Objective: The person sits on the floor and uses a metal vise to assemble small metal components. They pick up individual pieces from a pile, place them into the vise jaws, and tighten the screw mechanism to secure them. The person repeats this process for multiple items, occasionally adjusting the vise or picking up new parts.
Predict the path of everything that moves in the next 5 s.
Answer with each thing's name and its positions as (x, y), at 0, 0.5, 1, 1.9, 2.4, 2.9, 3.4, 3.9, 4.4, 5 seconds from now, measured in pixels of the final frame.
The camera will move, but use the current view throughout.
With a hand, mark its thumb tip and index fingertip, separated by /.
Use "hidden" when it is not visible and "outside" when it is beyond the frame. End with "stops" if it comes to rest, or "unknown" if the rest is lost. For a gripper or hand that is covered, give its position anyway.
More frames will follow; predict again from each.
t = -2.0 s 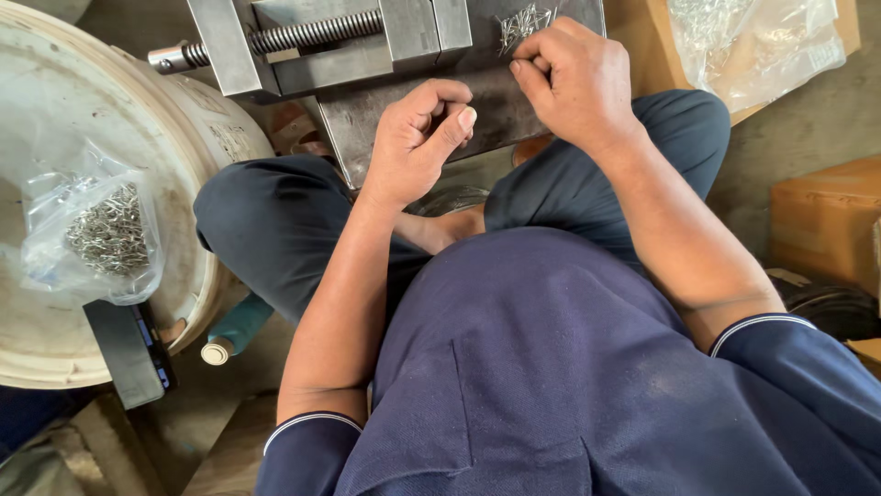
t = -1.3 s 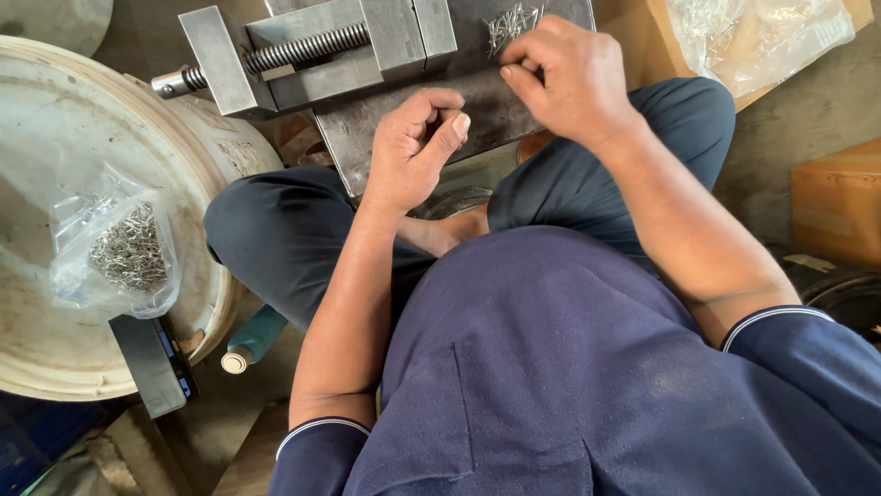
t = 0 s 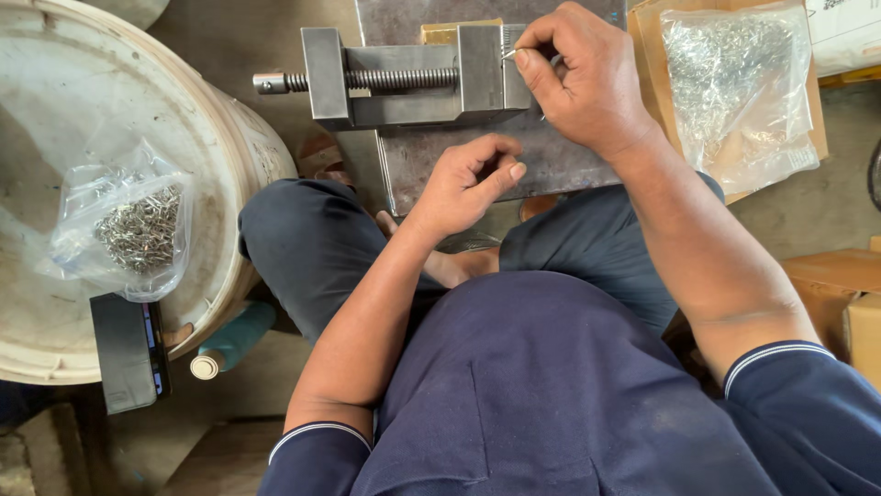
small metal pin: hidden hidden hidden (558, 139) (553, 131) (538, 135) (538, 137) (534, 147) stops
left hand: (520, 171)/(520, 158) (524, 170)/(521, 157) (517, 169)/(518, 156) (515, 155)/(510, 147) (529, 166)/(523, 152) (550, 173)/(528, 121) (542, 168)/(539, 157) (532, 155)/(529, 150) (523, 167)/(527, 146) (525, 168)/(531, 150)
right hand: (523, 52)/(531, 52) (530, 56)/(533, 55) (566, 114)/(557, 93) (559, 145)/(562, 137) (561, 140)/(567, 135) (549, 136)/(549, 133) (543, 143)/(542, 144) (542, 144)/(538, 142) (540, 156)/(539, 146) (538, 157)/(540, 146)

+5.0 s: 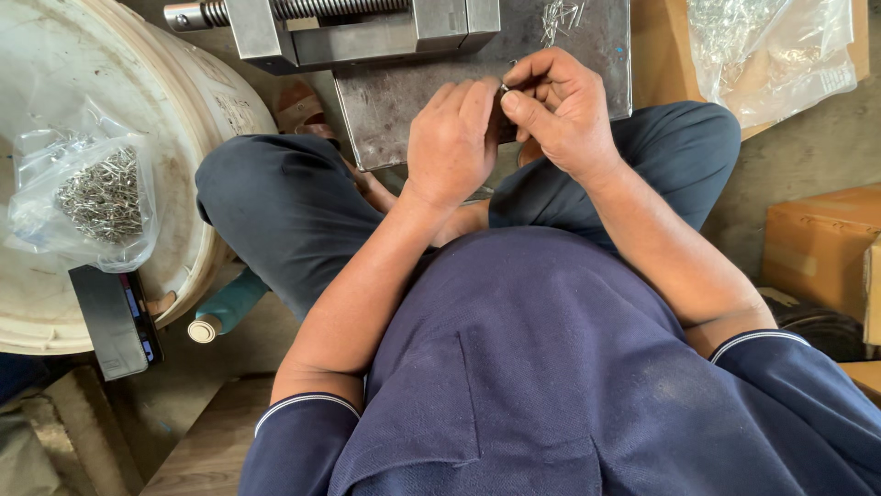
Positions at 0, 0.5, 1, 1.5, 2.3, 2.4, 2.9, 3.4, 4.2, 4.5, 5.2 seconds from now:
small metal pin: (504, 87) (511, 94) (513, 94) (512, 97) (515, 104) (515, 104) (513, 24) outside hidden hidden hidden
small metal pin: hidden hidden hidden hidden hidden hidden hidden hidden (487, 84) outside hidden
left hand: (493, 110)/(496, 87) (505, 112)/(503, 94) (502, 113)/(500, 98) (505, 113)/(503, 95) (509, 111)/(509, 104) (509, 114)/(506, 107) (481, 93)/(489, 98) (477, 93)/(488, 94) (485, 94)/(491, 84) (484, 94)/(481, 72) (482, 95)/(476, 73)
right hand: (509, 96)/(511, 83) (522, 98)/(526, 93) (527, 95)/(523, 86) (534, 90)/(533, 89) (524, 108)/(522, 97) (523, 107)/(519, 97) (530, 24)/(538, 19) outside (493, 82)/(499, 77) outside outside

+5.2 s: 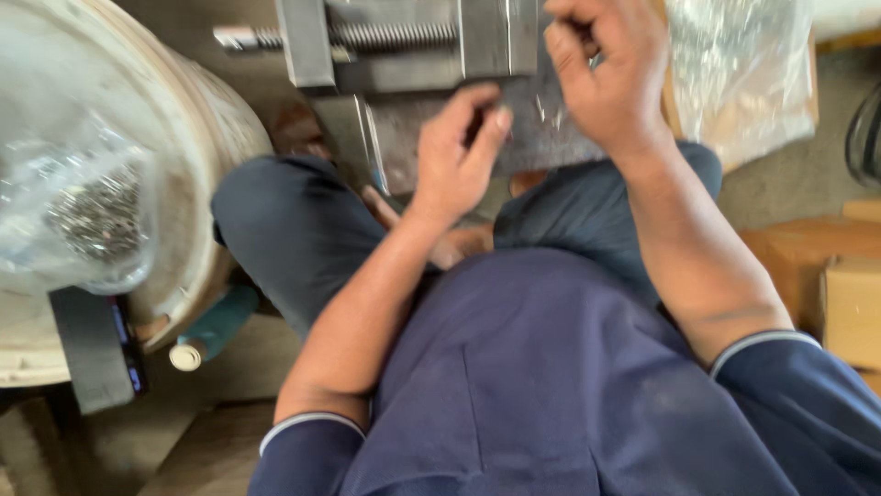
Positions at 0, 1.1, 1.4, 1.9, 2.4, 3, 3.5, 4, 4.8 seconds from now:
small metal pin: hidden hidden hidden hidden (533, 134) (536, 139) (534, 38) outside hidden
left hand: (504, 114)/(498, 94) (521, 126)/(518, 99) (528, 150)/(540, 125) (524, 152)/(535, 124) (525, 149)/(533, 125) (533, 151)/(535, 133) (525, 130)/(516, 103) stops
right hand: (559, 27)/(558, 20) (543, 139)/(545, 134) (567, 110)/(570, 111) (585, 96)/(585, 90) (545, 142)/(548, 136) (544, 138)/(543, 137) (551, 34)/(562, 37) outside (606, 99)/(608, 96)

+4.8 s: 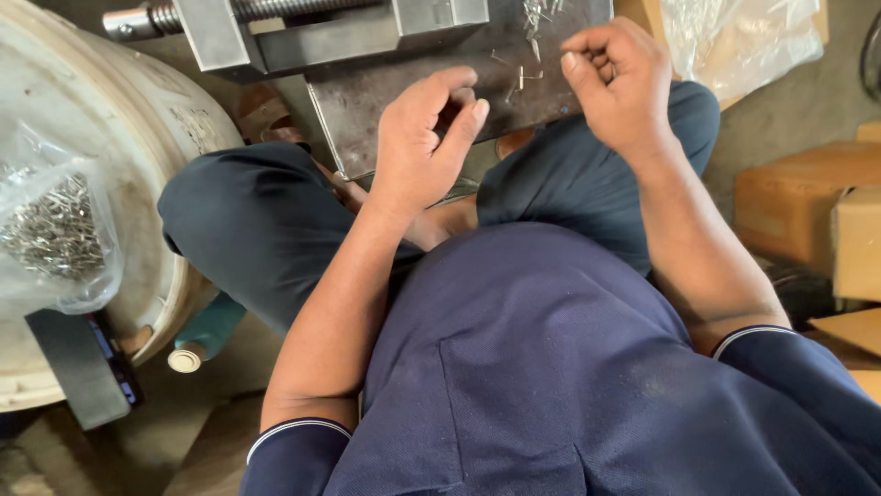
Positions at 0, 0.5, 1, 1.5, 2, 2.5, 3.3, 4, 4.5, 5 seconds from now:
small metal pin: (534, 76) (544, 77) (494, 113) (473, 51) outside outside outside hidden hidden hidden
left hand: (480, 110)/(470, 79) (486, 111)/(476, 87) (493, 117)/(477, 126) (452, 92)/(468, 109) (478, 102)/(472, 107) (480, 100)/(473, 103) (485, 105)/(479, 102) (478, 101)/(470, 102) (469, 98)/(461, 88) (478, 96)/(470, 86)
right hand: (571, 55)/(573, 51) (546, 79)/(553, 84) (503, 115)/(509, 106) (486, 43)/(499, 35) outside outside outside outside (525, 106)/(530, 96) (517, 107)/(520, 101)

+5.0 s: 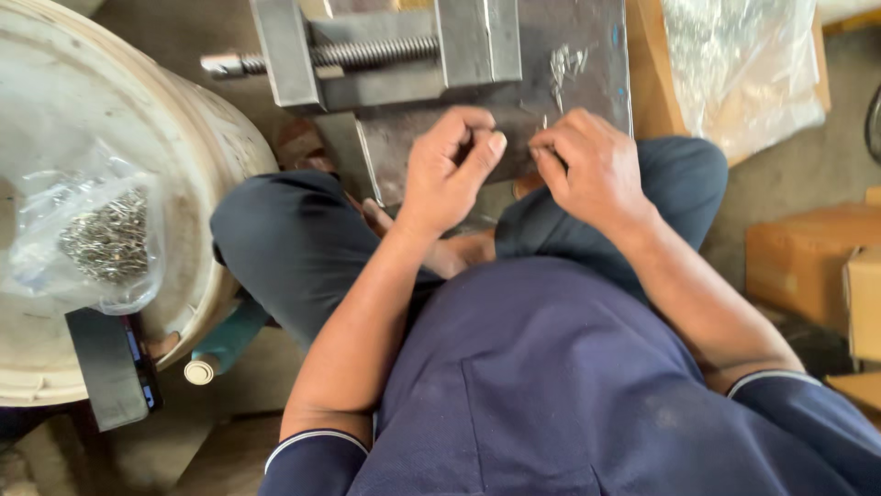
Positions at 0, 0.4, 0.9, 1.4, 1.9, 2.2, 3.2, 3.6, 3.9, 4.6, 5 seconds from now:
small metal pin: (520, 140) (512, 139) (508, 143) (501, 51) hidden hidden hidden hidden hidden hidden hidden
small metal pin: (545, 121) (545, 121) (545, 121) (545, 121) (545, 121) (545, 121) (545, 121) (545, 149) (528, 157) (510, 52) (511, 53)
left hand: (499, 137)/(493, 127) (505, 146)/(508, 148) (498, 148)/(497, 172) (504, 143)/(499, 140) (506, 143)/(499, 140) (504, 148)/(497, 139) (500, 149)/(492, 136) (508, 151)/(498, 141) (528, 171)/(523, 155) (521, 159)/(510, 154) (523, 161)/(512, 156)
right hand: (534, 148)/(538, 143) (533, 135)/(528, 137) (515, 147)/(519, 141) (512, 46)/(518, 43) (557, 74)/(558, 62) (560, 122)/(562, 112) (542, 165)/(553, 140) (545, 151)/(558, 150) (540, 146)/(539, 151) (523, 41)/(539, 51) (525, 48)/(534, 60)

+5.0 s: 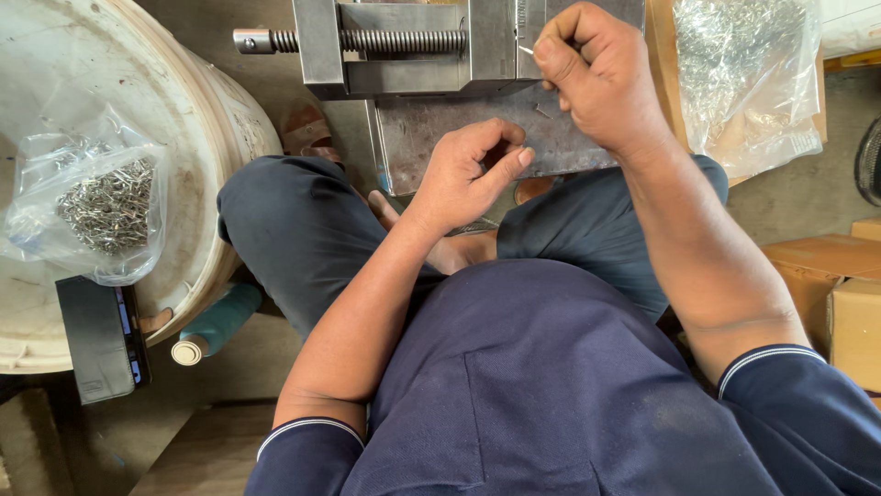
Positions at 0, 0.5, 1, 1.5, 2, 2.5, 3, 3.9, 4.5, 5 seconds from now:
small metal pin: (541, 112) (541, 112) (541, 112) hidden hidden hidden (526, 135) (523, 41) (519, 35) (523, 33)
right hand: (540, 45)/(547, 58) (530, 34)/(542, 50) (547, 55)/(552, 53) (562, 43)/(570, 55) (540, 109)/(546, 99) (539, 108)/(547, 109) (538, 124)/(538, 117) (547, 39)/(554, 41) (532, 31)/(540, 35) (537, 29)/(544, 29)

